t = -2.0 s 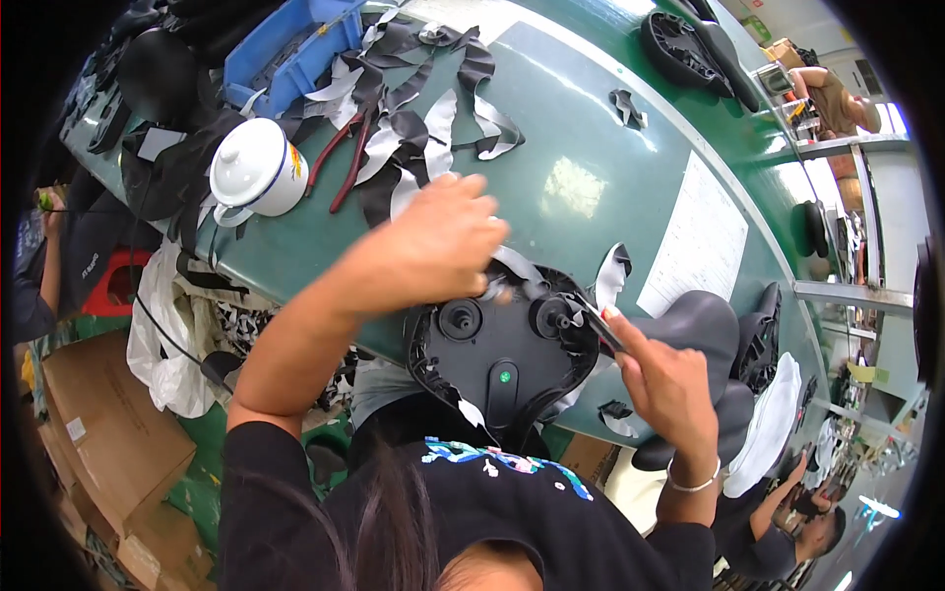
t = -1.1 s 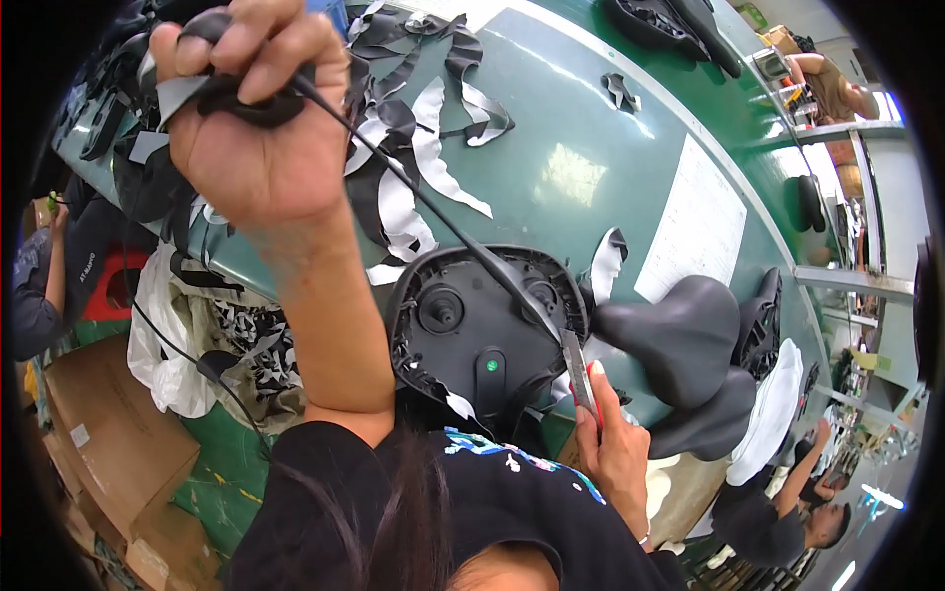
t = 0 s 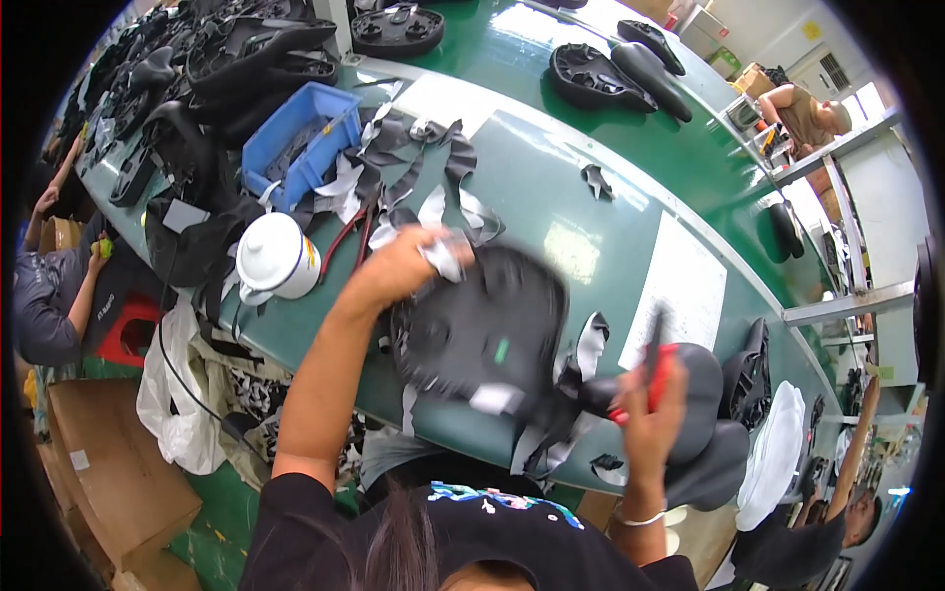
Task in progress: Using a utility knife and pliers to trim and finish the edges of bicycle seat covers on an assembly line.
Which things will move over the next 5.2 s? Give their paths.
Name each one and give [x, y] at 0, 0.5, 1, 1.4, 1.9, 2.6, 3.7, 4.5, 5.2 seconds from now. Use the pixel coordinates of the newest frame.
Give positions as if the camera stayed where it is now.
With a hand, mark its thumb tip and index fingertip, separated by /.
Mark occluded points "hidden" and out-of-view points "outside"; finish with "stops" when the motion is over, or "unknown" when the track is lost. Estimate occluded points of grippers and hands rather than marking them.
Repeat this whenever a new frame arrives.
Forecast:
red utility knife: [656, 362] [622, 90] [712, 186] [680, 104] [672, 68] [604, 354] [610, 325] [554, 400] [572, 330]
black bicycle saddle: [484, 332] [483, 55] stops
black bicycle saddle: [595, 78] [579, 58] [662, 190] [675, 217] stops
black bicycle saddle: [650, 77] [650, 77] [650, 77] [650, 77] [601, 60] [458, 343] [446, 395] [473, 390] [486, 379]
black and white cover strip: [443, 257] [550, 267] [560, 278] stops
black and white cover strip: hidden hidden hidden hidden hidden hidden [552, 378] [457, 282] [415, 317]
left hand: [471, 251]/[460, 253] [548, 265]/[566, 235] [547, 294]/[558, 237] [542, 247]/[532, 245] [551, 232]/[537, 220] [434, 264]/[446, 272] [382, 347]/[369, 328] [438, 253]/[435, 297] [442, 291]/[474, 293]
right hand: [633, 375]/[653, 349] [604, 93]/[612, 86] [702, 187]/[694, 182] [671, 94]/[674, 92] [654, 69]/[653, 60] [599, 379]/[606, 344] [577, 348]/[600, 311] [563, 438]/[565, 396] [608, 343]/[581, 313]

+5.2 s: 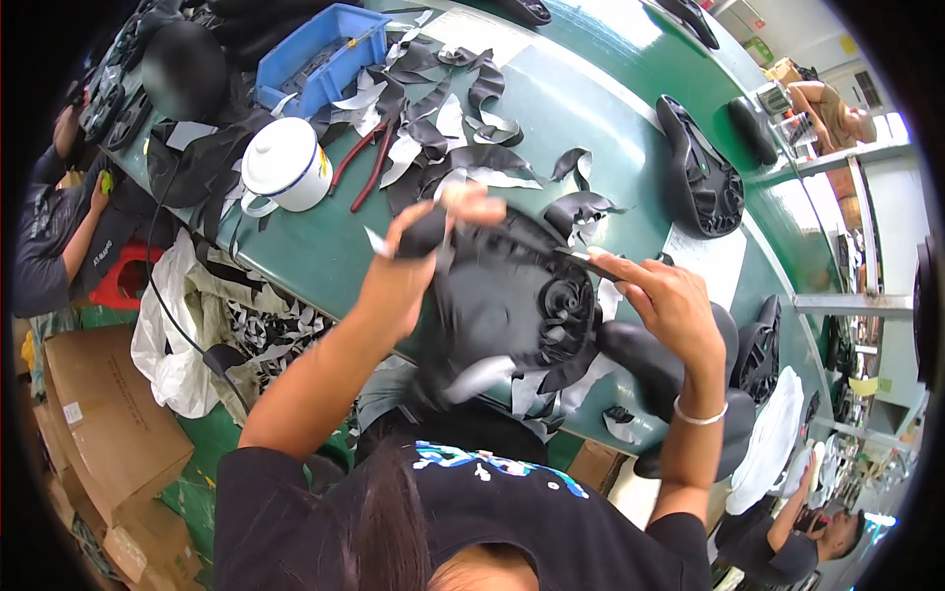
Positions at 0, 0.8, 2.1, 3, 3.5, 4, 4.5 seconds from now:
red utility knife: [594, 264] [583, 326] [571, 325] [567, 312] [757, 192] [706, 93] [694, 71]
black bicycle saddle: [502, 303] [491, 345] [473, 268] [492, 290] [530, 6] stops
black bicycle saddle: [752, 130] [752, 130] [752, 130] [752, 130] [752, 130] [752, 130] [667, 37]
black and white cover strip: [428, 229] [527, 262] hidden hidden hidden hidden hidden
left hand: [462, 201]/[495, 209] [556, 257]/[560, 263] [533, 313]/[513, 324] [475, 230]/[446, 223] [538, 267]/[550, 207] [568, 180]/[558, 185] [579, 167]/[568, 174]
right hand: [630, 283]/[604, 247] [605, 359]/[593, 314] [584, 360]/[587, 310] [554, 335]/[565, 306] [736, 197]/[739, 189] [695, 79]/[706, 81] [692, 53]/[707, 59]

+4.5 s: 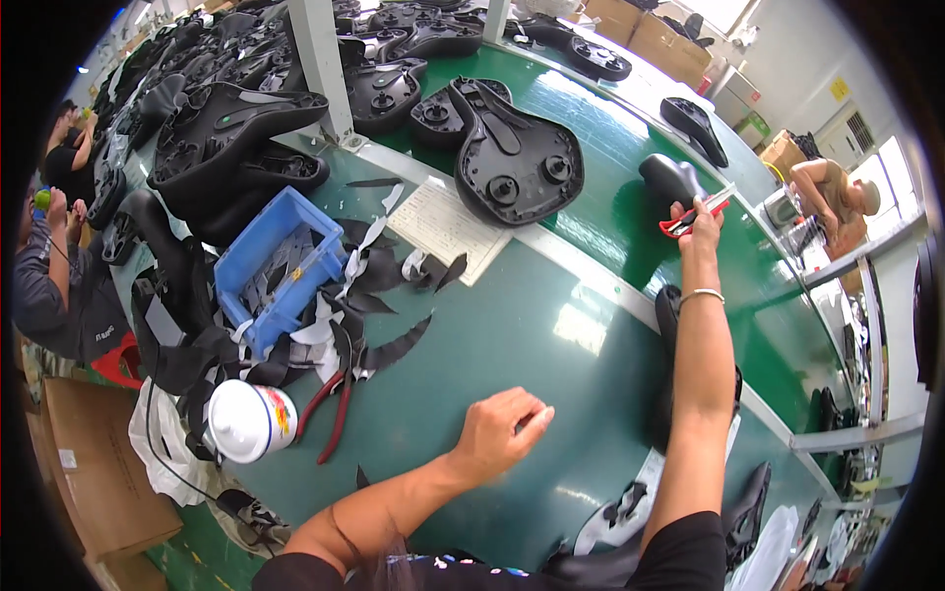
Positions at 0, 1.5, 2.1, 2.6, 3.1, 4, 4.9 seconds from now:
red utility knife: [697, 216] outside [523, 572] [513, 582] [527, 551] [532, 562] [530, 587]
black bicycle saddle: [669, 183] [418, 557] [410, 588] outside [436, 576] [464, 573] [458, 583]
black and white cover strip: hidden hidden [489, 559] [423, 517] hidden hidden hidden
left hand: [550, 411]/[538, 414] [384, 529]/[376, 490] [479, 560]/[477, 542] [465, 538]/[475, 549] [477, 543]/[458, 532] [111, 458]/[156, 475] [432, 578]/[402, 527]
right hand: [696, 194]/[711, 196] outside/[546, 584] outside/[534, 560] outside/[527, 580] [534, 574]/[542, 543] [565, 581]/[543, 556] outside/[548, 574]

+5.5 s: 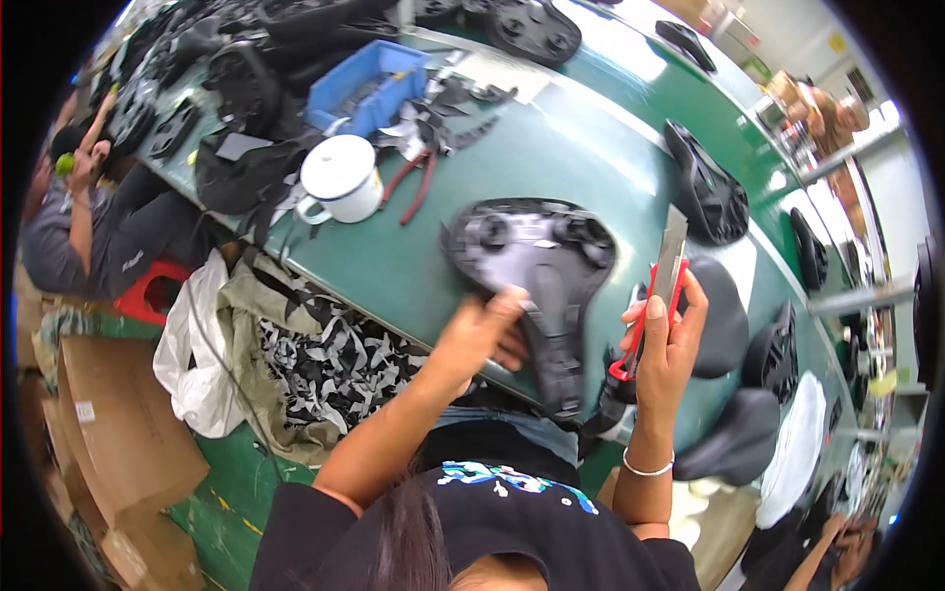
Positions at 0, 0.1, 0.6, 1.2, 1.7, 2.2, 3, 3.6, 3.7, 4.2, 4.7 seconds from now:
red utility knife: [661, 288] [641, 247] [407, 261] [453, 278] [476, 294] [476, 292] [412, 252] [698, 261] [655, 271] [626, 263] [627, 265]
red-handled pliers: [413, 177] [413, 177] [425, 179] [543, 259] [551, 291] [548, 289] [420, 95] [482, 146] stops
black bicycle saddle: [534, 278] [569, 233] [569, 233] [569, 233] [569, 233] [569, 233] [569, 233] [569, 233] [575, 250] [546, 300] [542, 287]
left hand: [519, 308]/[511, 314] [548, 310]/[531, 325] [437, 274]/[423, 256] [454, 333]/[466, 285] [476, 347]/[478, 314] [473, 340]/[480, 298] [409, 296]/[430, 262] [497, 234]/[484, 209] [511, 230]/[499, 207] [559, 242]/[555, 234] [548, 251]/[541, 245]
right hand: [653, 299]/[668, 270] [634, 263]/[637, 237] [407, 188]/[422, 173] [524, 291]/[540, 283] [542, 325]/[554, 296] [545, 319]/[566, 309] [411, 114]/[437, 120] [660, 263]/[666, 257] [631, 285]/[646, 279] [614, 289]/[619, 281] [634, 294]/[632, 241]

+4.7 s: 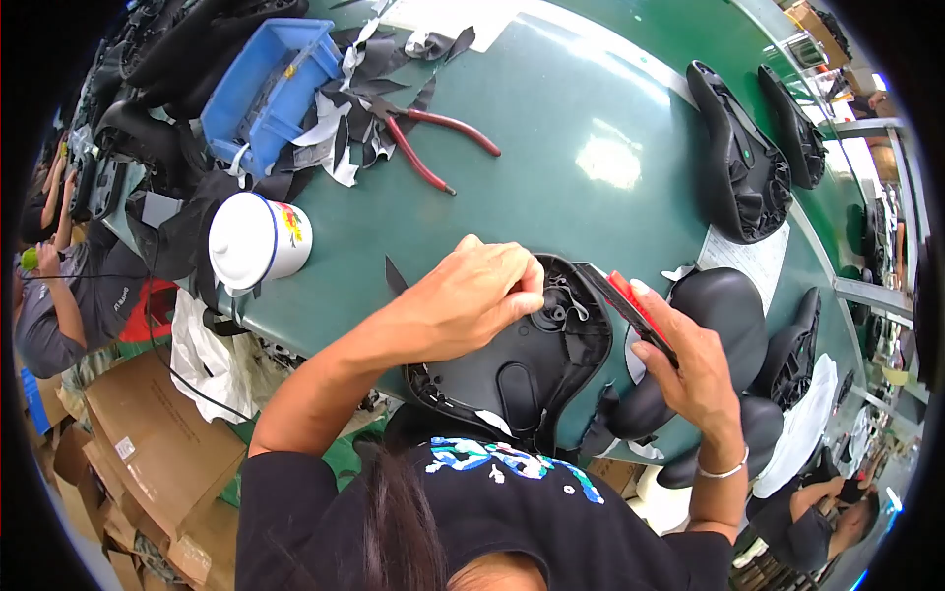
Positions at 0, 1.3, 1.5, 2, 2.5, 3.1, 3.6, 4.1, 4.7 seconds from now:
red utility knife: [631, 310] [657, 378] [619, 378] [650, 397] [785, 123] [749, 198] [617, 370] [581, 410] [618, 335]
black bicycle saddle: [793, 129] [793, 129] [793, 129] [793, 129] [793, 129] [707, 65] [475, 354] [483, 366] [477, 392]
black cover scrap: hidden [576, 327] [583, 317] [523, 181] [507, 273] stops
left hand: [525, 293]/[517, 283] [577, 332]/[576, 315] [582, 323]/[571, 316] [503, 258]/[499, 233] [595, 179]/[585, 169] [590, 159]/[571, 114] [469, 260]/[482, 242] [461, 294]/[459, 283] [516, 352]/[506, 314]
right hand: [634, 345]/[640, 282] [651, 420]/[684, 369] [618, 425]/[639, 370] [601, 425]/[624, 389] [773, 102]/[774, 103] [718, 192]/[708, 183] [617, 385]/[637, 355] [574, 435]/[600, 396] [578, 378]/[618, 313]

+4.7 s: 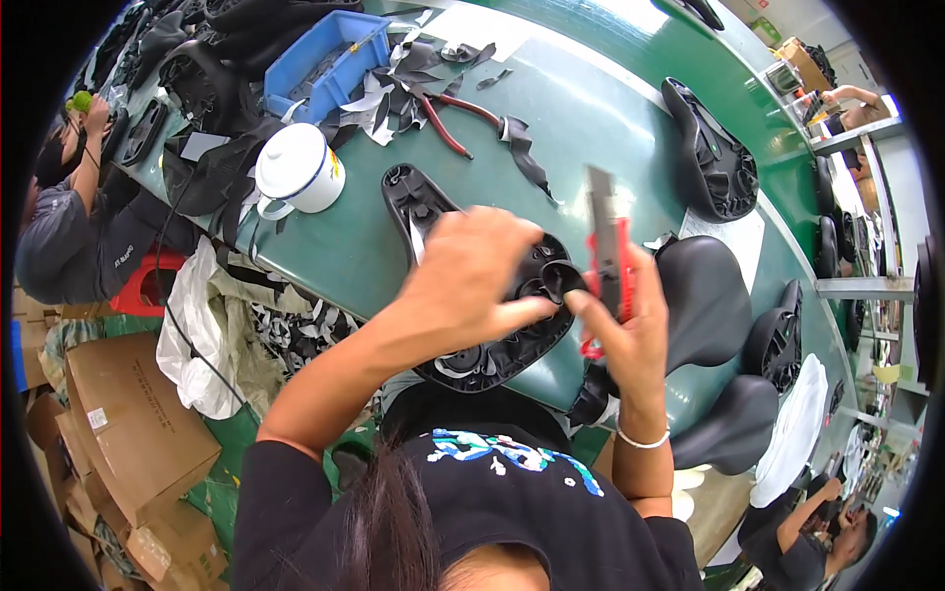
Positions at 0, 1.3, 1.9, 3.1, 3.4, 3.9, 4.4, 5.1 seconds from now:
red utility knife: [607, 259] [586, 299] [574, 298] [622, 243] [615, 285] [584, 318] [595, 286] [612, 332]
black bicycle saddle: [480, 303] [464, 299] [481, 272] [481, 272] [487, 298] [480, 300] [482, 265] [507, 351]
white cover scrap: hidden [536, 243] [477, 164] [437, 192] stops
black and white cover strip: hidden hidden hidden hidden [554, 258] [546, 251] [519, 188] [561, 306]
left hand: [515, 282]/[508, 238] [541, 260]/[521, 245] [499, 138]/[512, 131] [534, 235]/[528, 212] [551, 252]/[548, 249] [545, 231]/[536, 236] [485, 181]/[484, 186] [533, 284]/[523, 274]
right hand: [574, 299]/[605, 243] [586, 325]/[592, 276] [579, 332]/[590, 279] [586, 276]/[605, 235] [603, 305]/[622, 257] [588, 352]/[600, 302] [613, 315]/[607, 269] [617, 367]/[613, 322]

